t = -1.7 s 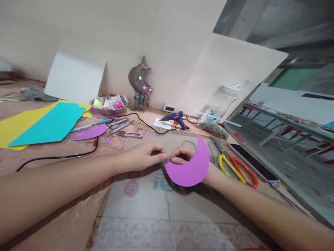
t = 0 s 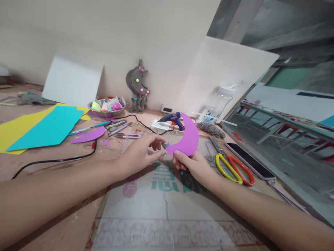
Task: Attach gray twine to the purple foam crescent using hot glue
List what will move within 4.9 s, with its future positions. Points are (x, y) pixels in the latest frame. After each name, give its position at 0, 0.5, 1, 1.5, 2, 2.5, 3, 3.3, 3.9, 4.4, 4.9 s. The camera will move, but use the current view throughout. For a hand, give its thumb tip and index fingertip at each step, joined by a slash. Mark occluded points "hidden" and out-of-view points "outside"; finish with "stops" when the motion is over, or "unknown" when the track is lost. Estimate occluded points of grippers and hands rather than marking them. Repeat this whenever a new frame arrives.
purple foam crescent: (189, 141) (189, 142) (189, 142) (188, 141) (187, 141) (189, 139) (190, 155) (193, 164) stops
gray twine strand: (165, 146) (164, 147) (165, 147) (164, 148) (164, 148) (164, 146) (164, 153) (165, 158) stops
left hand: (164, 151)/(166, 143) (164, 151)/(165, 144) (164, 152)/(165, 145) (164, 153)/(165, 147) (163, 152)/(164, 148) (160, 143)/(161, 145) (164, 150)/(161, 155) (166, 154)/(163, 160) (164, 157)/(162, 161) stops
right hand: (173, 151)/(174, 163) (173, 152)/(174, 164) (174, 152)/(175, 164) (174, 152)/(175, 165) (173, 153)/(174, 165) (173, 150)/(174, 162) (174, 155)/(173, 142) (171, 156)/(165, 148) (168, 155)/(170, 158) stops

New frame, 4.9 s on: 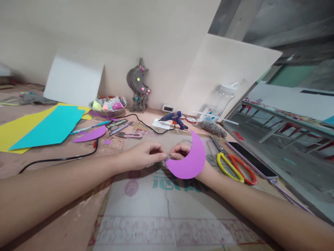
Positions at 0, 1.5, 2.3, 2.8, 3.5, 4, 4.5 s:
purple foam crescent: (193, 164) (162, 173) (162, 176) (162, 176) (163, 177) (162, 176) (160, 178)
blue hot glue gun: (174, 117) (174, 117) (174, 117) (174, 117) (178, 114) (199, 137) (195, 156)
gray twine strand: (166, 159) (162, 143) (164, 145) (163, 147) stops
left hand: (166, 156)/(164, 161) (164, 141)/(159, 151) (164, 141)/(161, 151) (162, 143)/(159, 152) stops
right hand: (170, 154)/(171, 156) (177, 161)/(171, 162) (172, 152)/(175, 161) (188, 129)/(187, 127) (175, 120)/(175, 121) (193, 144)/(192, 151) (187, 161)/(189, 163)

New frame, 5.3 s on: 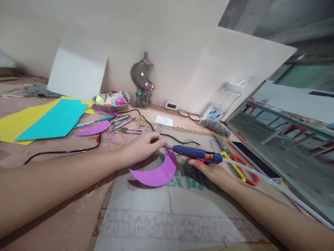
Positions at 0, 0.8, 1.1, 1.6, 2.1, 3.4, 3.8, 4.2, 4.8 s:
blue hot glue gun: (197, 154) (198, 155) (198, 154) (199, 153) (200, 151) (177, 113) stops
right hand: (188, 159)/(191, 159) (187, 159)/(191, 160) (188, 158)/(190, 157) (188, 157)/(190, 158) (189, 155)/(189, 155) (174, 118)/(178, 123) (178, 122)/(183, 122) (178, 121)/(180, 120) (178, 121)/(179, 119)

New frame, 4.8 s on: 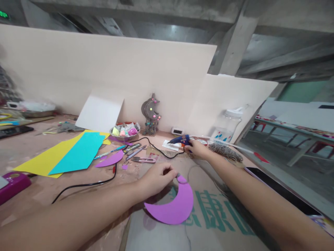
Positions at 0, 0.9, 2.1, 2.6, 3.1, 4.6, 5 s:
purple foam crescent: (180, 208) (180, 208) (180, 210) (179, 211) (180, 213) (181, 217) (182, 220)
left hand: (177, 170)/(174, 179) (177, 170)/(175, 179) (177, 173)/(175, 181) (178, 172)/(175, 181) (177, 174)/(174, 183) (180, 177)/(176, 185) (181, 178)/(176, 186)
right hand: (185, 147)/(186, 145) (189, 166)/(182, 158) (190, 175)/(183, 169) (188, 182)/(181, 165) (185, 181)/(184, 179) (184, 177)/(182, 179) (185, 177)/(183, 180)

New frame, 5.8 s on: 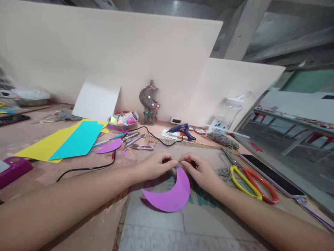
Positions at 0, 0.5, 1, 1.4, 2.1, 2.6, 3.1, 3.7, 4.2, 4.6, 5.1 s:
purple foam crescent: (177, 197) (178, 196) (178, 185) (176, 182) (181, 187) (181, 191) (182, 199) (183, 198) (181, 193) (181, 196) (184, 198)
gray twine strand: (178, 165) (179, 165) (175, 157) (173, 153) (176, 157) (178, 161) (179, 166) (180, 163) (178, 161) (179, 163) (179, 164)
left hand: (177, 162)/(172, 169) (178, 162)/(173, 169) (174, 155)/(171, 162) (171, 150)/(169, 158) (174, 156)/(172, 160) (176, 160)/(173, 166) (178, 166)/(176, 172) (178, 164)/(176, 169) (176, 159)/(173, 164) (177, 163)/(175, 168) (178, 164)/(176, 168)
right hand: (182, 161)/(179, 164) (181, 161)/(178, 162) (190, 153)/(188, 155) (182, 159)/(186, 170) (186, 156)/(191, 167) (183, 161)/(179, 161) (182, 163)/(181, 165) (183, 159)/(179, 158) (181, 163)/(184, 171) (178, 167)/(180, 173) (180, 167)/(182, 171)

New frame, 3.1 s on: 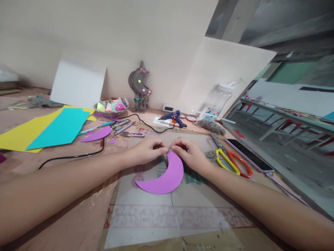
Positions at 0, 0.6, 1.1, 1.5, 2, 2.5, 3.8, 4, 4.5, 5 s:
purple foam crescent: (171, 179) (172, 178) (171, 174) (171, 177) (173, 178) (172, 176) (175, 157) (175, 167) (171, 171) (170, 173)
gray twine strand: (170, 150) (171, 147) (169, 145) (169, 148) (170, 148) (169, 147) (178, 133) (173, 140) (168, 145) (169, 146)
left hand: (168, 150)/(166, 156) (168, 148)/(166, 153) (167, 144)/(164, 149) (167, 148)/(165, 152) (169, 148)/(166, 152) (167, 146)/(165, 151) (159, 133)/(154, 141) (167, 139)/(163, 141) (168, 143)/(164, 148) (168, 145)/(165, 151)
right hand: (172, 147)/(172, 149) (174, 144)/(170, 143) (172, 147)/(174, 155) (168, 151)/(171, 157) (170, 151)/(172, 155) (171, 148)/(172, 155) (182, 137)/(179, 144) (176, 143)/(176, 151) (171, 148)/(174, 156) (173, 147)/(168, 140)

